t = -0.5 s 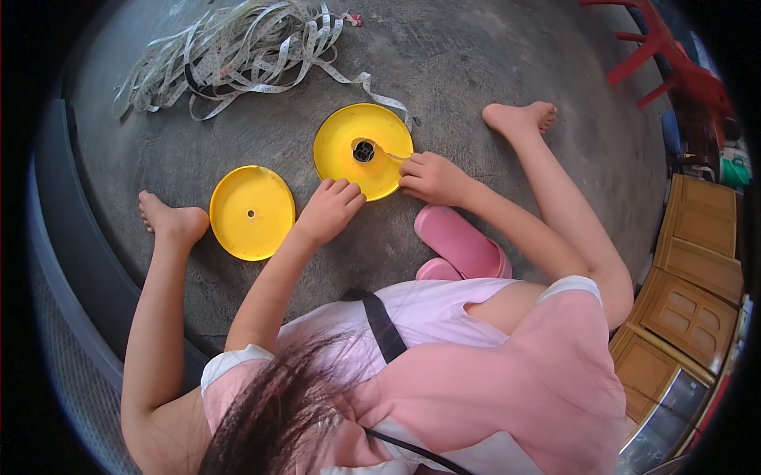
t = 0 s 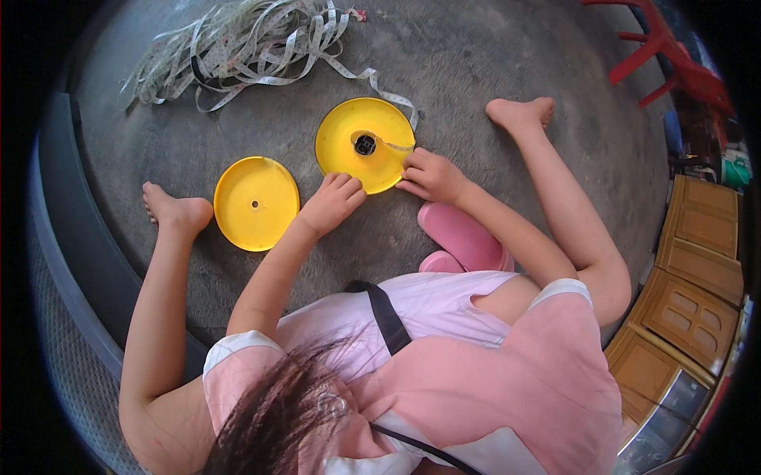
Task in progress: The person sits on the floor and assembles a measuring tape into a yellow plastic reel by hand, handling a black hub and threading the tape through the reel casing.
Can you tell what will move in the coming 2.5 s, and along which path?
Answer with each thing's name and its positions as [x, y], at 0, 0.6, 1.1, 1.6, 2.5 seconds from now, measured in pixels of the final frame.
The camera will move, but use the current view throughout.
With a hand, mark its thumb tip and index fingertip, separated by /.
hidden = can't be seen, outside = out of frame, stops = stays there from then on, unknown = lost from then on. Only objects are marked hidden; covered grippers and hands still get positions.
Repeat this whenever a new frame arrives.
yellow reel casing with black hub: [365, 145] [361, 144] [353, 141] [323, 173] [323, 173]
yellow reel cover with center hole: [256, 203] [256, 203] [256, 203] [256, 203] [231, 120]
thin black plastic ring: [365, 145] [368, 144] [363, 140] [356, 127] [224, 146]
left hand: [354, 202]/[359, 196] [352, 203]/[361, 194] [339, 193]/[344, 188] [284, 155]/[274, 129] [176, 117]/[169, 114]
right hand: [402, 185]/[411, 177] [379, 202]/[382, 195] [382, 193]/[385, 190] [385, 178]/[388, 169] [319, 167]/[316, 174]

